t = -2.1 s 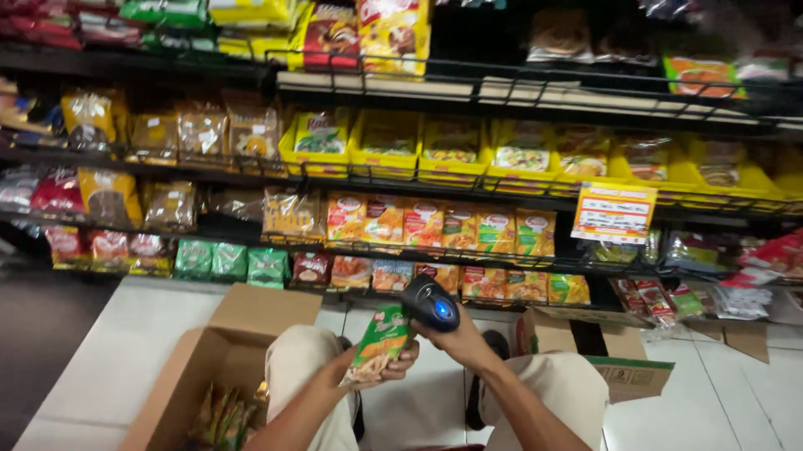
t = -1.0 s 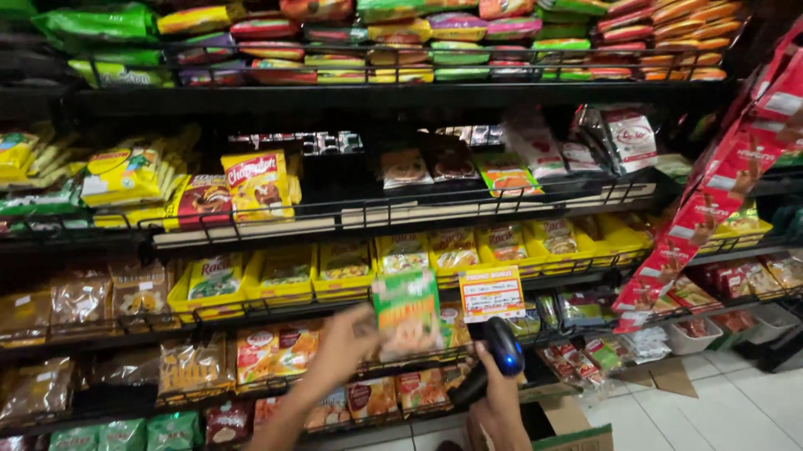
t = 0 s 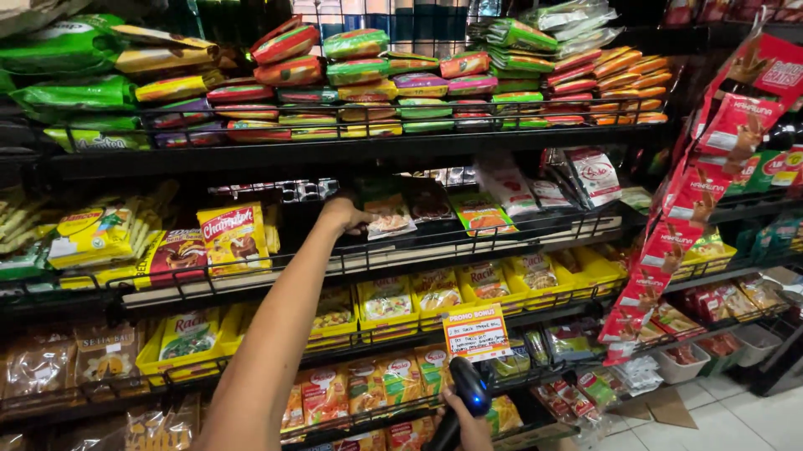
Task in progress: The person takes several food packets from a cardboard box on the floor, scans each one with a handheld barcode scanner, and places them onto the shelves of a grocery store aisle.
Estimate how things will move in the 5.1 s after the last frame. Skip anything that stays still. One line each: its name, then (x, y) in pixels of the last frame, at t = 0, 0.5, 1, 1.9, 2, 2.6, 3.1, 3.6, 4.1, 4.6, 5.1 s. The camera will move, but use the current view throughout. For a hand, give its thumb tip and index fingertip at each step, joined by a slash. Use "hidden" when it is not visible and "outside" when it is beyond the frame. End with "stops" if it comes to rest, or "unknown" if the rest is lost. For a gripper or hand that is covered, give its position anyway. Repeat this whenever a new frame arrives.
black handheld barcode scanner: (467, 388) (470, 389) (464, 383) (418, 413) (424, 412) (394, 433) (398, 440) (376, 443) outside (349, 437) (355, 436)
green and orange seasoning packet: (386, 210) (389, 213) (390, 226) stops
left hand: (376, 219)/(369, 216) (376, 219)/(362, 206) (307, 240)/(296, 207) outside outside outside outside outside outside outside outside
right hand: (446, 392)/(449, 388) (447, 393)/(451, 388) (445, 389)/(447, 384) (408, 428)/(410, 432) (415, 430)/(415, 434) outside outside outside outside outside/(331, 449) outside/(338, 439)

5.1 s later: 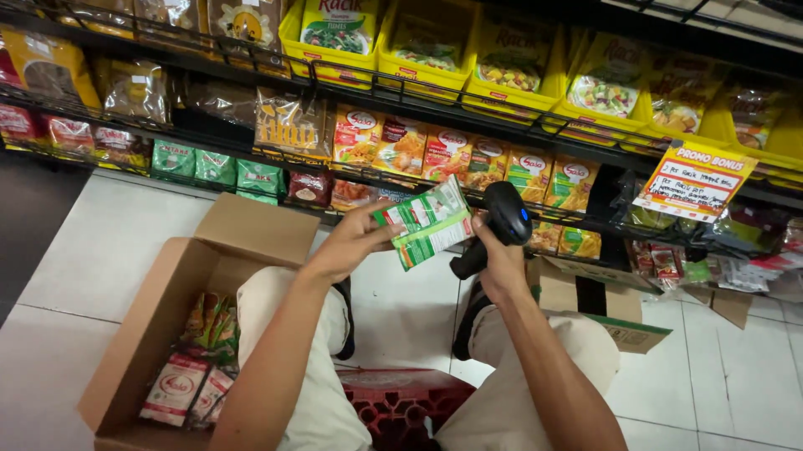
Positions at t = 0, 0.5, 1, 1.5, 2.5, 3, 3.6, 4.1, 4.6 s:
black handheld barcode scanner: (504, 217) (486, 229) (514, 229) (472, 239) (474, 250) (496, 248) (556, 222) (552, 222) (558, 218)
green and orange seasoning packet: (427, 223) (417, 254) (440, 225) (396, 212) (415, 287) (445, 273) (693, 61) outside outside
left hand: (398, 229)/(404, 207) (392, 236)/(395, 245) (393, 210)/(410, 211) (386, 209)/(390, 193) (422, 243)/(428, 247) (439, 266)/(450, 268) (717, 36)/(696, 42) outside outside
right hand: (477, 223)/(483, 211) (460, 247)/(469, 230) (479, 233)/(482, 218) (449, 254)/(451, 247) (451, 265)/(456, 262) (474, 262)/(479, 248) (532, 226)/(533, 223) (528, 228)/(526, 223) (535, 225)/(533, 221)

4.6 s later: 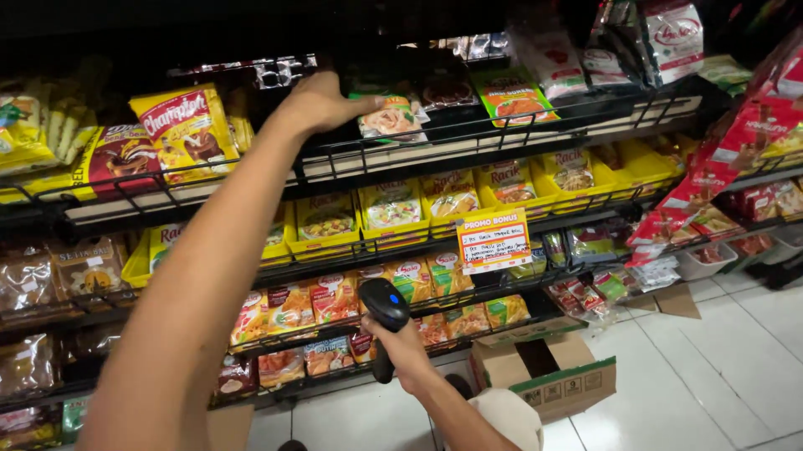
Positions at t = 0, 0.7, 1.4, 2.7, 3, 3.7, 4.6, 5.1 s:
black handheld barcode scanner: (383, 307) (383, 304) (380, 306) hidden (382, 348) (388, 378) (348, 390) (351, 350)
green and orange seasoning packet: hidden hidden hidden hidden hidden outside outside (287, 356)
left hand: (380, 107)/(340, 97) (377, 144)/(384, 86) (388, 138)/(397, 86) outside outside outside outside (243, 369)/(255, 376)

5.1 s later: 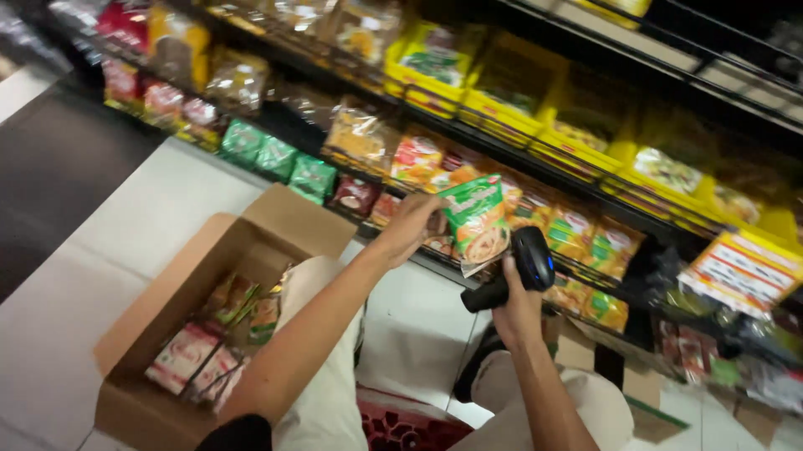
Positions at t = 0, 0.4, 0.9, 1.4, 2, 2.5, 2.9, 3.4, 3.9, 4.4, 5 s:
black handheld barcode scanner: (528, 261) (506, 265) (461, 300) (496, 278) (500, 278) (549, 272) (577, 279) (609, 270) (652, 290) (644, 283) (644, 281)
green and orange seasoning packet: (477, 222) (503, 222) (456, 205) (450, 200) (450, 201) (486, 289) (481, 274) (515, 251) outside outside outside
left hand: (442, 204)/(446, 217) (456, 229)/(472, 249) (448, 214)/(458, 210) (442, 202)/(453, 199) (446, 208)/(453, 199) (481, 281)/(493, 280) (476, 266)/(496, 272) (529, 266)/(529, 243) outside outside outside
right hand: (509, 262)/(513, 247) (517, 274)/(525, 259) (469, 310)/(472, 285) (471, 287)/(475, 293) (476, 286)/(478, 291) (516, 278)/(519, 259) (544, 280)/(557, 265) (581, 267)/(591, 260) (631, 279)/(634, 276) (625, 274)/(624, 273) (623, 273)/(621, 271)

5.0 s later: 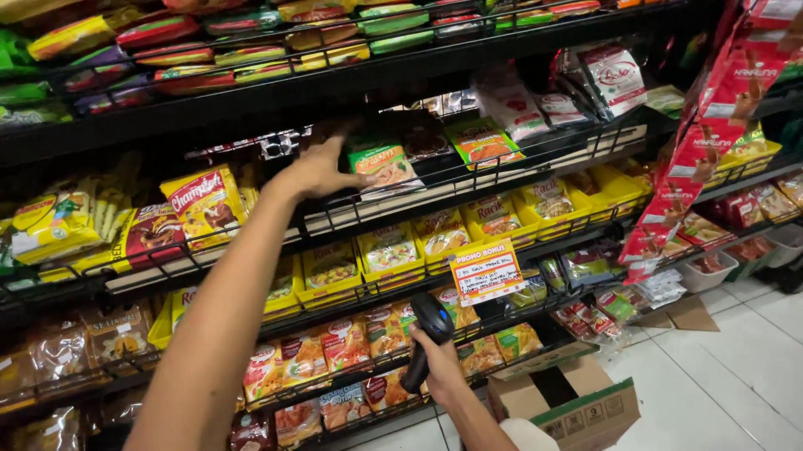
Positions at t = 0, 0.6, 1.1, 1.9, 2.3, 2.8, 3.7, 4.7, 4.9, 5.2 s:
black handheld barcode scanner: (429, 321) (424, 326) (425, 325) (420, 328) (415, 331) (402, 339) (379, 410) (362, 436) (359, 434) (367, 414)
green and orange seasoning packet: (381, 165) (389, 168) (399, 174) (390, 173) (384, 173) (377, 184) stops
left hand: (373, 181)/(347, 133) (380, 192)/(404, 149) (382, 190)/(430, 166) (382, 194)/(412, 148) (377, 192)/(381, 139) (232, 418)/(235, 395) outside outside outside outside
right hand: (411, 329)/(414, 327) (406, 334)/(410, 333) (405, 338)/(409, 333) (401, 339)/(405, 335) (396, 340)/(400, 338) (384, 355)/(387, 346) (368, 422)/(374, 430) outside outside (357, 438)/(363, 440)

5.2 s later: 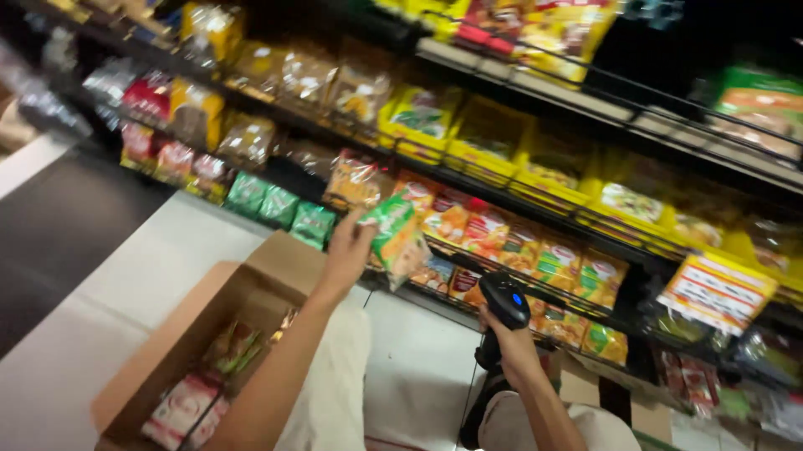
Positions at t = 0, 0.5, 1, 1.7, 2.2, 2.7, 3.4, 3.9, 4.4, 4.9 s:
black handheld barcode scanner: (503, 302) (531, 312) (530, 305) (518, 308) (509, 317) (502, 317) (548, 307) (580, 318) (639, 332) (653, 341)
green and orange seasoning packet: (395, 238) (463, 296) (485, 311) (480, 300) (452, 243) (456, 246) (492, 333) (516, 314) (557, 268) outside
left hand: (373, 227)/(372, 216) (453, 264)/(458, 263) (473, 287)/(468, 271) (477, 299)/(487, 302) (438, 249)/(459, 253) (459, 275)/(462, 257) (479, 316)/(491, 327) (501, 325)/(508, 318) (545, 292)/(543, 284) outside/(793, 88)
right hand: (484, 310)/(484, 315) (513, 314)/(515, 303) (504, 310)/(508, 300) (496, 315)/(503, 300) (490, 322)/(491, 320) (479, 326)/(483, 334) (522, 316)/(525, 293) (549, 315)/(565, 301) (613, 317)/(615, 312) (628, 328)/(623, 327)

